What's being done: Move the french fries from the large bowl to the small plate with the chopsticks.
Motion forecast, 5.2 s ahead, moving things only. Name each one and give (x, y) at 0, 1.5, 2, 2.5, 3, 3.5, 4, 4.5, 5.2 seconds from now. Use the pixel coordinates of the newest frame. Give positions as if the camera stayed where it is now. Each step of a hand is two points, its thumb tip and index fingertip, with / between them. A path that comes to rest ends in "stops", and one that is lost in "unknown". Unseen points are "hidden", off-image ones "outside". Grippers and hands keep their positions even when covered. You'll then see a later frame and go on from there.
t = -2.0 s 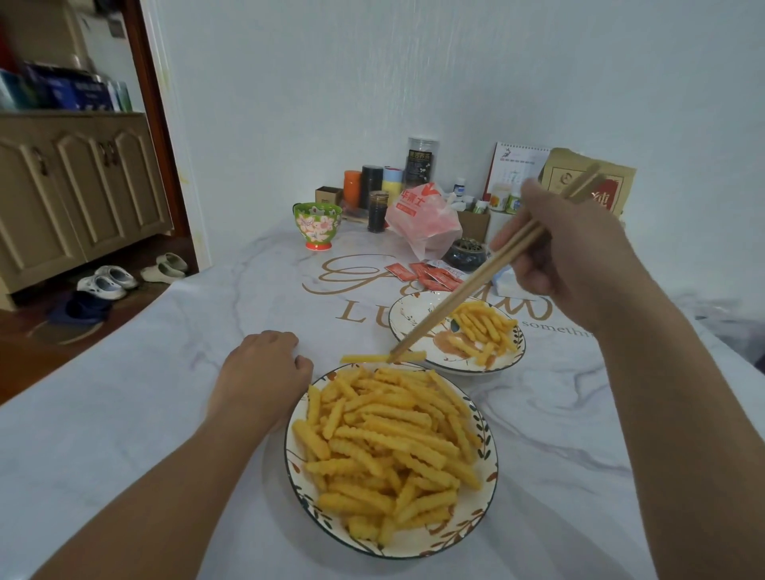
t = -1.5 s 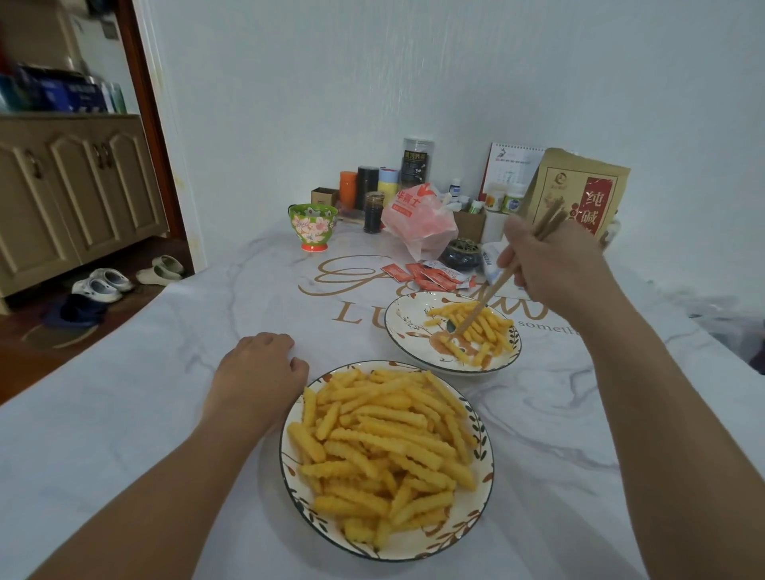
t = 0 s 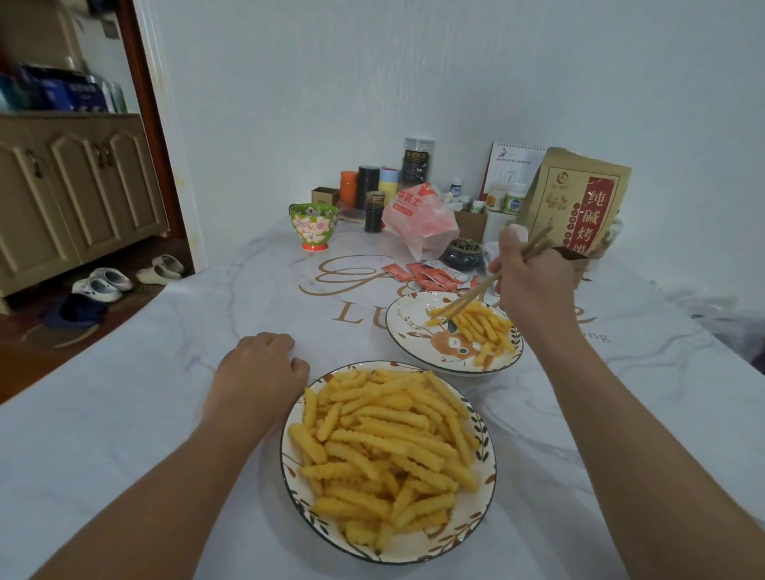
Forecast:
pair of wooden chopsticks: (493, 275) (423, 282) (490, 283) (479, 291) (484, 280) (479, 246) (477, 285) (404, 311) (532, 261)
left hand: (297, 350)/(287, 344) (292, 353)/(287, 349) (294, 351)/(288, 344) (291, 355)/(287, 350) (292, 353)/(287, 346) (290, 357)/(284, 365) (291, 353)/(288, 349) stops
right hand: (508, 223)/(486, 271) (455, 195)/(430, 261) (514, 230)/(490, 274) (497, 257)/(475, 296) (507, 208)/(507, 251) (504, 199)/(484, 237) (489, 242)/(474, 282) (427, 209)/(405, 286) (558, 212)/(529, 249)

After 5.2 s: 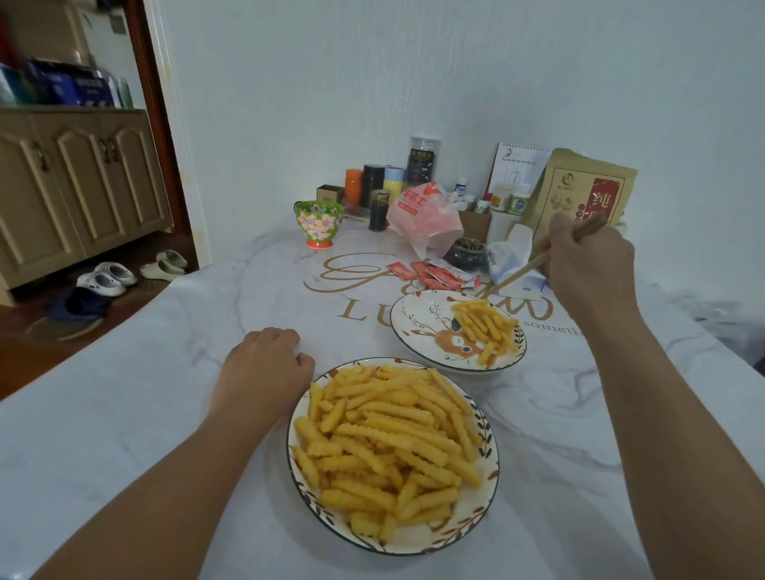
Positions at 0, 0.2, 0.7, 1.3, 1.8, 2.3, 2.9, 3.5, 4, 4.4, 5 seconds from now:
pair of wooden chopsticks: (538, 261) (532, 270) (527, 251) (447, 271) (553, 324) (532, 325) (542, 317) (557, 313) (550, 328) (563, 327) (521, 339)
crinkle-cut french fry: hidden (473, 305) (426, 294) (336, 393) (336, 393) (336, 393) hidden hidden hidden hidden hidden
crinkle-cut french fry: hidden hidden hidden hidden hidden (484, 325) (426, 324) (400, 422) stops
left hand: (300, 346)/(293, 343) (298, 349)/(293, 341) (297, 347)/(292, 343) (297, 349)/(292, 343) (296, 353)/(293, 352) (314, 328)/(342, 340) (330, 355)/(355, 357) (324, 361)/(351, 357) stops
right hand: (564, 212)/(535, 248) (545, 227)/(522, 262) (574, 195)/(524, 242) (478, 202)/(453, 252) (612, 292)/(568, 314) (556, 297)/(528, 322) (628, 282)/(579, 310) (619, 289)/(579, 309) (575, 296)/(545, 319) (608, 292)/(562, 316) (587, 285)/(553, 321)

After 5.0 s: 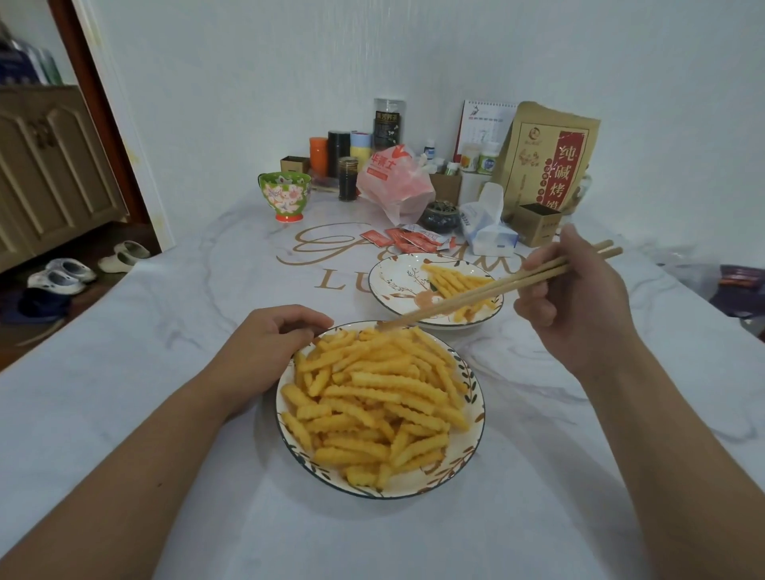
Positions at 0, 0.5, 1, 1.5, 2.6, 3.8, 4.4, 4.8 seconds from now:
pair of wooden chopsticks: (500, 287) (505, 275) (499, 276) (495, 281) (511, 280) (514, 281) (497, 290) (538, 270)
short crinkle-cut french fry: hidden hidden hidden hidden (383, 310) (400, 367) stops
short crinkle-cut french fry: hidden hidden hidden hidden hidden (425, 292) (376, 330) (381, 327)
right hand: (559, 228)/(529, 265) (533, 250)/(505, 268) (525, 246)/(501, 268) (510, 251)/(489, 280) (574, 230)/(545, 263) (558, 242)/(515, 273) (552, 233)/(521, 272) (569, 236)/(535, 262)

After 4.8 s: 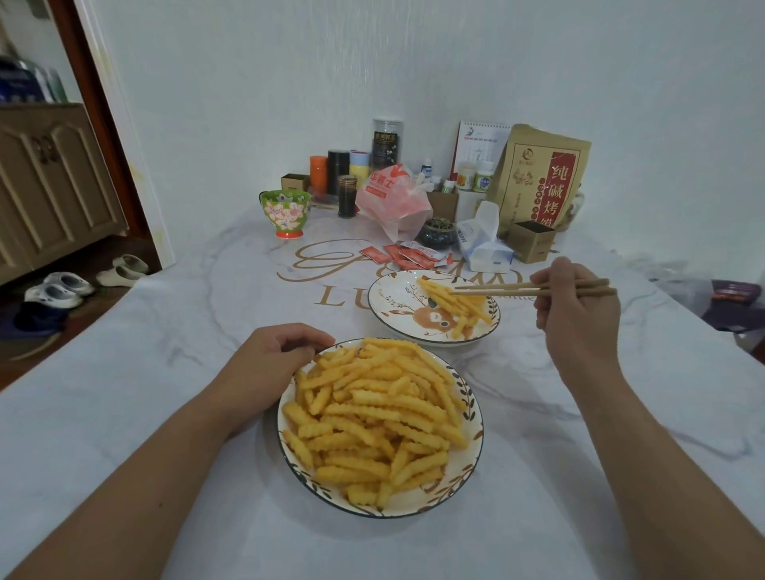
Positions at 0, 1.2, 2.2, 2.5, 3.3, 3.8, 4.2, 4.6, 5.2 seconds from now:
pair of wooden chopsticks: (533, 289) (502, 343) (520, 292) (505, 300) (514, 302) (540, 285) (507, 300) (538, 282) (508, 308)
short crinkle-cut french fry: hidden hidden hidden (429, 310) (383, 345) hidden hidden hidden hidden
long crinkle-cut french fry: hidden hidden hidden hidden hidden hidden (447, 300) (421, 283) (375, 377)
right hand: (562, 257)/(530, 281) (541, 252)/(526, 303) (542, 258)/(516, 281) (529, 264)/(503, 292) (565, 248)/(543, 284) (568, 247)/(538, 275) (526, 271)/(503, 294) (604, 253)/(565, 275) (563, 245)/(544, 284)

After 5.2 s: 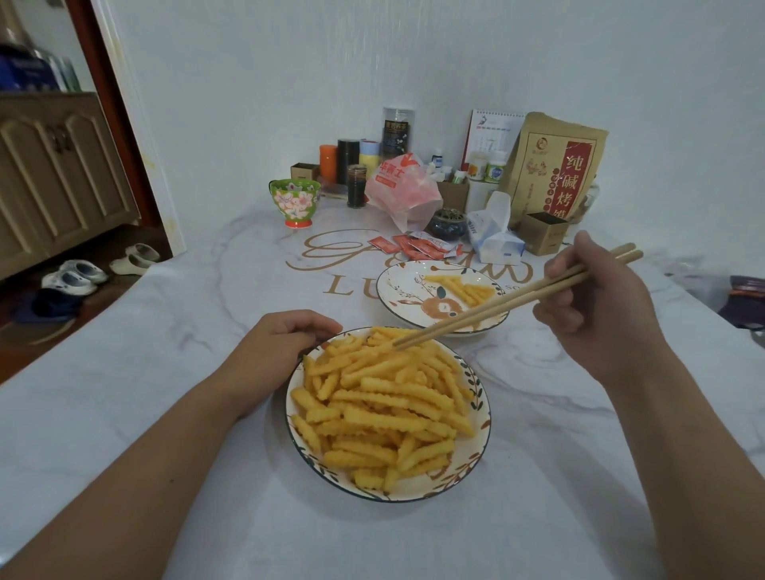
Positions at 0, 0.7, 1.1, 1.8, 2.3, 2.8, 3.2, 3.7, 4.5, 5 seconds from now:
pair of wooden chopsticks: (519, 298) (553, 286) (567, 275) (500, 338) (551, 278) (552, 290) (543, 287) (551, 278) (522, 289) (516, 291)
long crinkle-cut french fry: hidden hidden (452, 290) (380, 436) (376, 444) stops
crinkle-cut french fry: hidden (458, 323) (458, 323) (458, 323) (458, 323) (461, 320) (417, 331) hidden hidden hidden
crinkle-cut french fry: hidden hidden hidden hidden hidden hidden hidden hidden (455, 297) (439, 299)
right hand: (577, 234)/(556, 273) (576, 242)/(546, 271) (637, 229)/(577, 265) (543, 244)/(534, 296) (584, 236)/(550, 270) (598, 239)/(555, 279) (613, 225)/(573, 267) (582, 241)/(549, 270) (548, 250)/(518, 279) (539, 256)/(510, 283)

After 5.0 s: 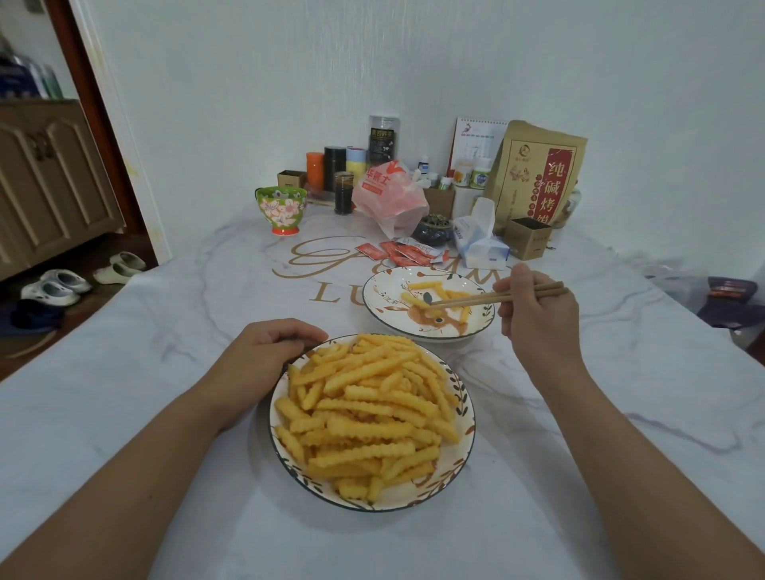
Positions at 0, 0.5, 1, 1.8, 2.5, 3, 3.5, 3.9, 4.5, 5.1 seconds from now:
pair of wooden chopsticks: (498, 297) (538, 292) (539, 325) (515, 286) (531, 293) (539, 319) (535, 283) (518, 294) (509, 291) (536, 284)
crinkle-cut french fry: (423, 305) (420, 336) (443, 431) (458, 429) stops
thin crinkle-cut french fry: hidden hidden hidden (447, 296) (427, 334) (443, 410) stops
short crinkle-cut french fry: hidden hidden hidden hidden (457, 296) (457, 296) (457, 296) (457, 296) (440, 295) (419, 292)
left hand: (298, 342)/(327, 339) (299, 341)/(327, 340) (300, 343)/(327, 339) (301, 340)/(328, 339) (296, 334)/(327, 336) (299, 328)/(328, 337) stops
right hand: (519, 262)/(493, 288) (608, 231)/(577, 270) (578, 239)/(565, 287) (536, 258)/(513, 283) (608, 244)/(571, 276) (582, 246)/(566, 289) (566, 251)/(534, 274) (545, 260)/(515, 284) (542, 259)/(512, 284) (608, 248)/(573, 274)

